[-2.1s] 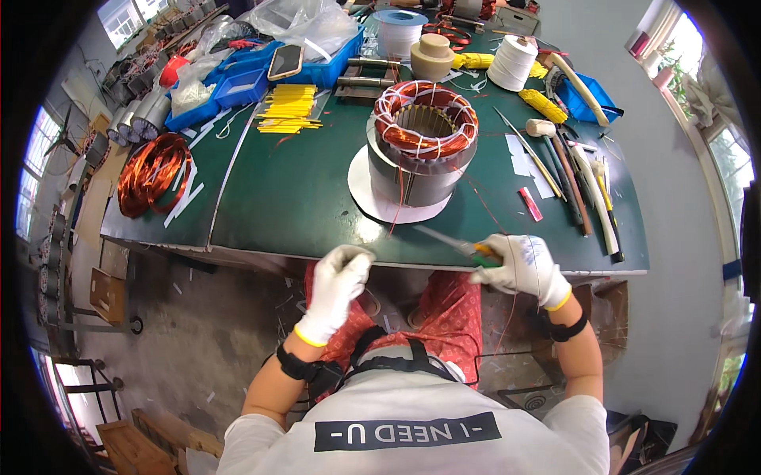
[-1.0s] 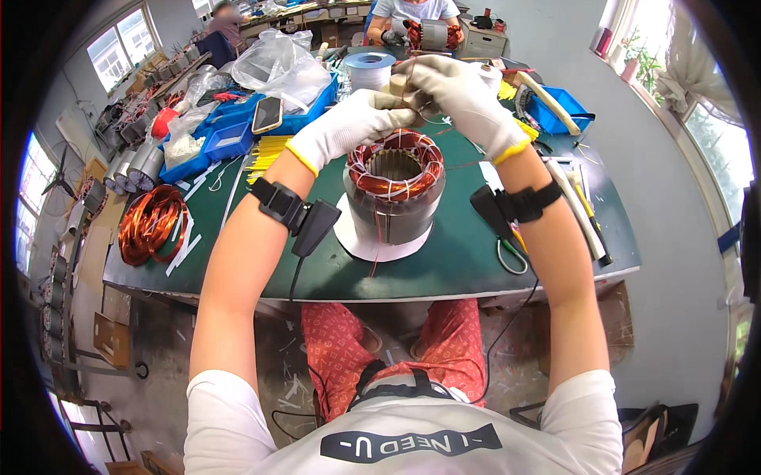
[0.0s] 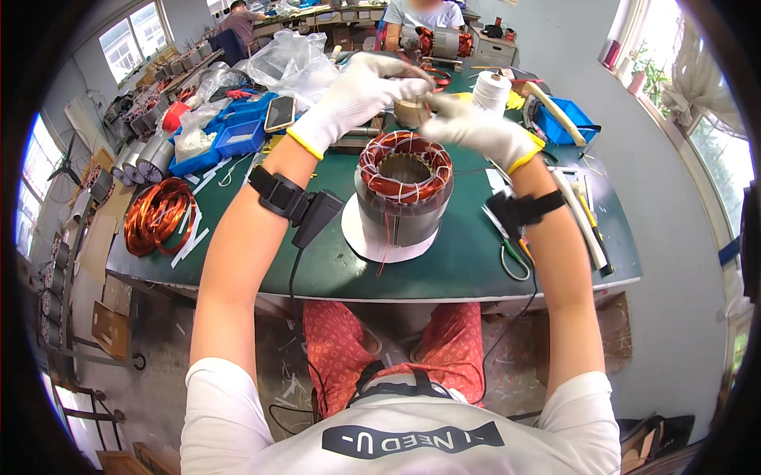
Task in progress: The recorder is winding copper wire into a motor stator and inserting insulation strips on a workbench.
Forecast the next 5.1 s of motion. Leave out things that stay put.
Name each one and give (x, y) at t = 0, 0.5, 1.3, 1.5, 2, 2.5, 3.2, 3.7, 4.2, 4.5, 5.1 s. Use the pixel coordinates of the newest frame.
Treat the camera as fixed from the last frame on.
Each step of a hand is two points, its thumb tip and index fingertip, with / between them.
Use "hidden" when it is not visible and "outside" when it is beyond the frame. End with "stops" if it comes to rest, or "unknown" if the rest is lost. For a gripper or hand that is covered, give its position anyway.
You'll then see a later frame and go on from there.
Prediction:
copper lead wire strands: (422, 93) (439, 150) (464, 258) (471, 235) (427, 189) (446, 253) (410, 236) (423, 208) (417, 212) (417, 202) (417, 197)
left hand: (427, 87)/(427, 84) (292, 65)/(301, 62) (418, 209)/(422, 182) (408, 200)/(396, 164) (406, 199)/(393, 172) (404, 221)/(400, 212) (401, 249)/(400, 237) (382, 217)/(381, 207) (383, 224)/(383, 217) (376, 214)/(374, 208) (378, 201)/(375, 194)
right hand: (417, 132)/(411, 110) (524, 61)/(505, 52) (478, 286)/(469, 274) (501, 247)/(488, 238) (442, 194)/(439, 183) (443, 293)/(434, 283) (477, 276)/(453, 234) (451, 215)/(454, 203) (458, 199)/(447, 189) (454, 197)/(453, 181) (452, 189)/(454, 178)

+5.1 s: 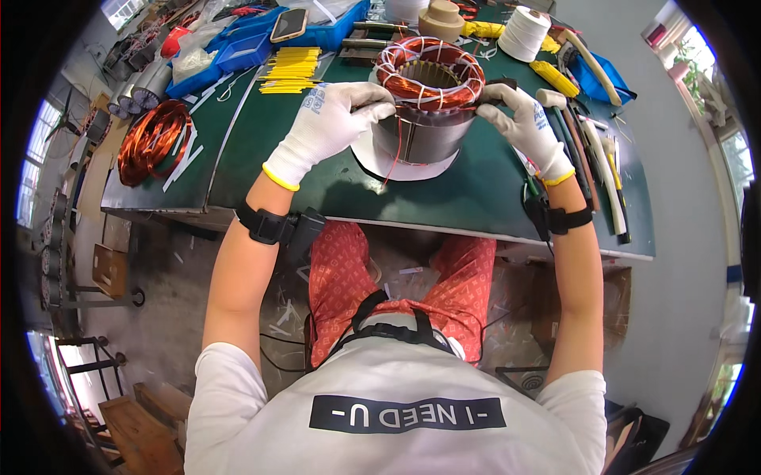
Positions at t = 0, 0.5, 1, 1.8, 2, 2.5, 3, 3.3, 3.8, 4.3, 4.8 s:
scissors with orange and green handles: (530, 186) (530, 186) (530, 186) (529, 181) (545, 199) (467, 221) (487, 219) (530, 178) (537, 179) stops
copper lead wire strands: (435, 114) (432, 116) (430, 115) (440, 125) (439, 130) (449, 137) (445, 126) (445, 126) (445, 126) hidden hidden
left hand: (390, 110)/(387, 103) (388, 113)/(386, 103) (393, 107)/(391, 100) (399, 134)/(397, 131) (411, 145)/(411, 150) (421, 156)/(421, 163) (406, 180)/(405, 182) (455, 227)/(465, 182) (475, 228)/(486, 167) (525, 225)/(526, 186) (490, 218)/(495, 205)
right hand: (477, 109)/(480, 98) (476, 111)/(476, 94) (472, 111)/(473, 93) (547, 208)/(551, 194) (552, 211)/(556, 202) (451, 241)/(466, 224) (468, 243)/(491, 220) (537, 186)/(538, 159) (482, 217)/(476, 203) (530, 207)/(533, 205) (634, 95)/(634, 99)

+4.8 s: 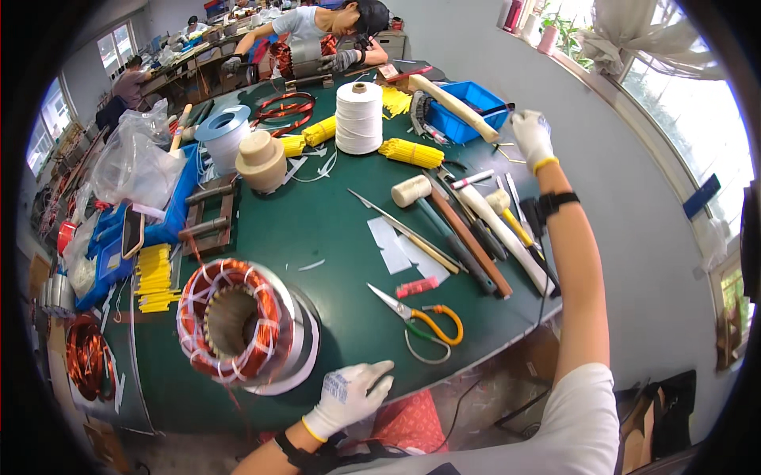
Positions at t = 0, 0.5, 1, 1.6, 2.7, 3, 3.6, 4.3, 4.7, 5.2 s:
left hand: (387, 376)/(388, 360) (392, 379)/(391, 366) outside (227, 398)/(206, 387) (232, 399)/(207, 384) (229, 397)/(207, 382) (229, 391)/(214, 378) (196, 229)/(216, 224) (203, 231)/(228, 225) (167, 280)/(171, 273)
right hand: (517, 117)/(518, 119) (515, 114)/(511, 119) (548, 226)/(545, 221) (490, 171)/(490, 170) (464, 158)/(470, 156) (471, 74)/(479, 76) (452, 118)/(479, 121) outside outside outside/(340, 472)

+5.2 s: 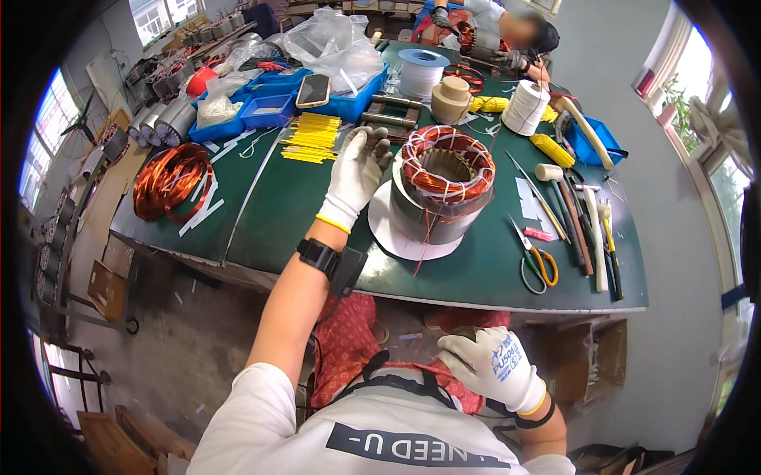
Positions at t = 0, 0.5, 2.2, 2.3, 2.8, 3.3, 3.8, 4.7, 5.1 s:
copper lead wire strands: hidden (369, 181) (446, 209) (446, 208) (441, 208) (439, 214) (437, 217) (448, 213) (450, 235)
left hand: (358, 133)/(366, 130) (348, 207)/(351, 194) (429, 202)/(445, 172) (429, 202)/(446, 172) (426, 211)/(435, 205) (426, 206)/(432, 202) (426, 211)/(432, 204) (430, 220)/(428, 212) (431, 263)/(438, 259)
right hand: (446, 362)/(443, 348) (481, 253)/(479, 238) (458, 223)/(458, 210) (461, 223)/(456, 211) (452, 236)/(454, 224) (443, 220)/(453, 220) (438, 244)/(441, 240) (481, 210)/(479, 188) (460, 204)/(460, 180)

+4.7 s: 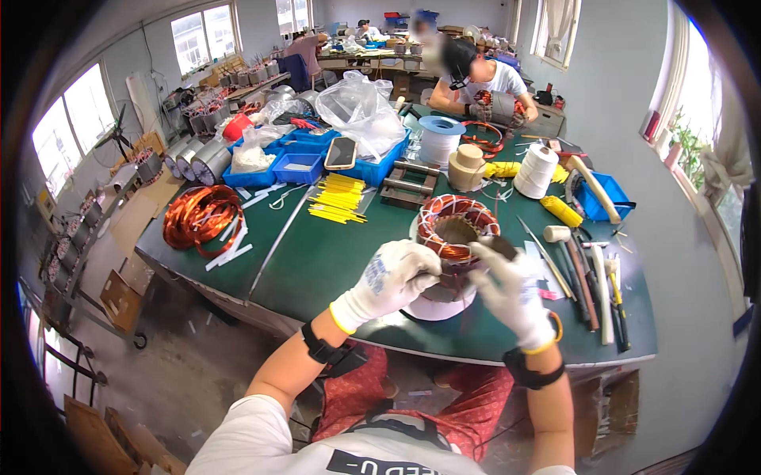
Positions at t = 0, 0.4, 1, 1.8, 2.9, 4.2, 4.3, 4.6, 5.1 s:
copper lead wire strands: (452, 273) (453, 293) (467, 266) (446, 264) (458, 260) stops
left hand: (436, 279)/(434, 272) (434, 317)/(440, 313) (457, 266)/(466, 229) (434, 249)/(450, 227) (447, 257)/(450, 251) (441, 267)/(442, 251) (442, 267)/(444, 251) (447, 264)/(448, 255) (445, 261)/(448, 260)
right hand: (483, 271)/(481, 250) (465, 265)/(465, 244) (471, 273)/(483, 266) (465, 262)/(464, 250) (474, 266)/(479, 251) (471, 262)/(466, 258) (471, 262)/(466, 257) (470, 261)/(465, 256) (579, 275)/(576, 261)

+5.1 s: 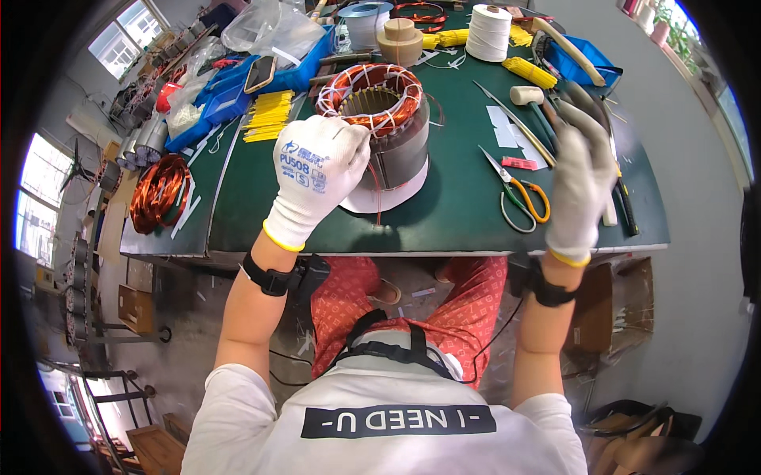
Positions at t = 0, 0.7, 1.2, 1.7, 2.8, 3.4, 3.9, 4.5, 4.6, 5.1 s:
scissors with orange and green handles: (515, 189) (538, 193) (399, 277) (361, 262) (515, 174) stops
motor stator with copper windings: (378, 121) (378, 121) (378, 121) (378, 121) (378, 121) (378, 121) (378, 121) (380, 125) (376, 127) (366, 131)
copper lead wire strands: (371, 134) (315, 214) (301, 219) (303, 213) (289, 168) (289, 168) (289, 168) (289, 168) (289, 168) hidden
left hand: (362, 139)/(362, 136) (312, 240)/(316, 243) (303, 248)/(313, 249) (304, 252)/(314, 256) (412, 238)/(417, 254) (405, 265)/(404, 241) (410, 247)/(408, 223) (392, 203)/(334, 157) (374, 201)/(329, 152) (361, 212)/(323, 158)
right hand: (549, 129)/(541, 111) (544, 219)/(546, 194) (381, 305)/(393, 282) (348, 290)/(373, 262) (426, 259)/(429, 250) (629, 40)/(632, 40) (531, 74)/(524, 80) (443, 134)/(433, 126) (439, 145)/(435, 131) (428, 176)/(432, 135)

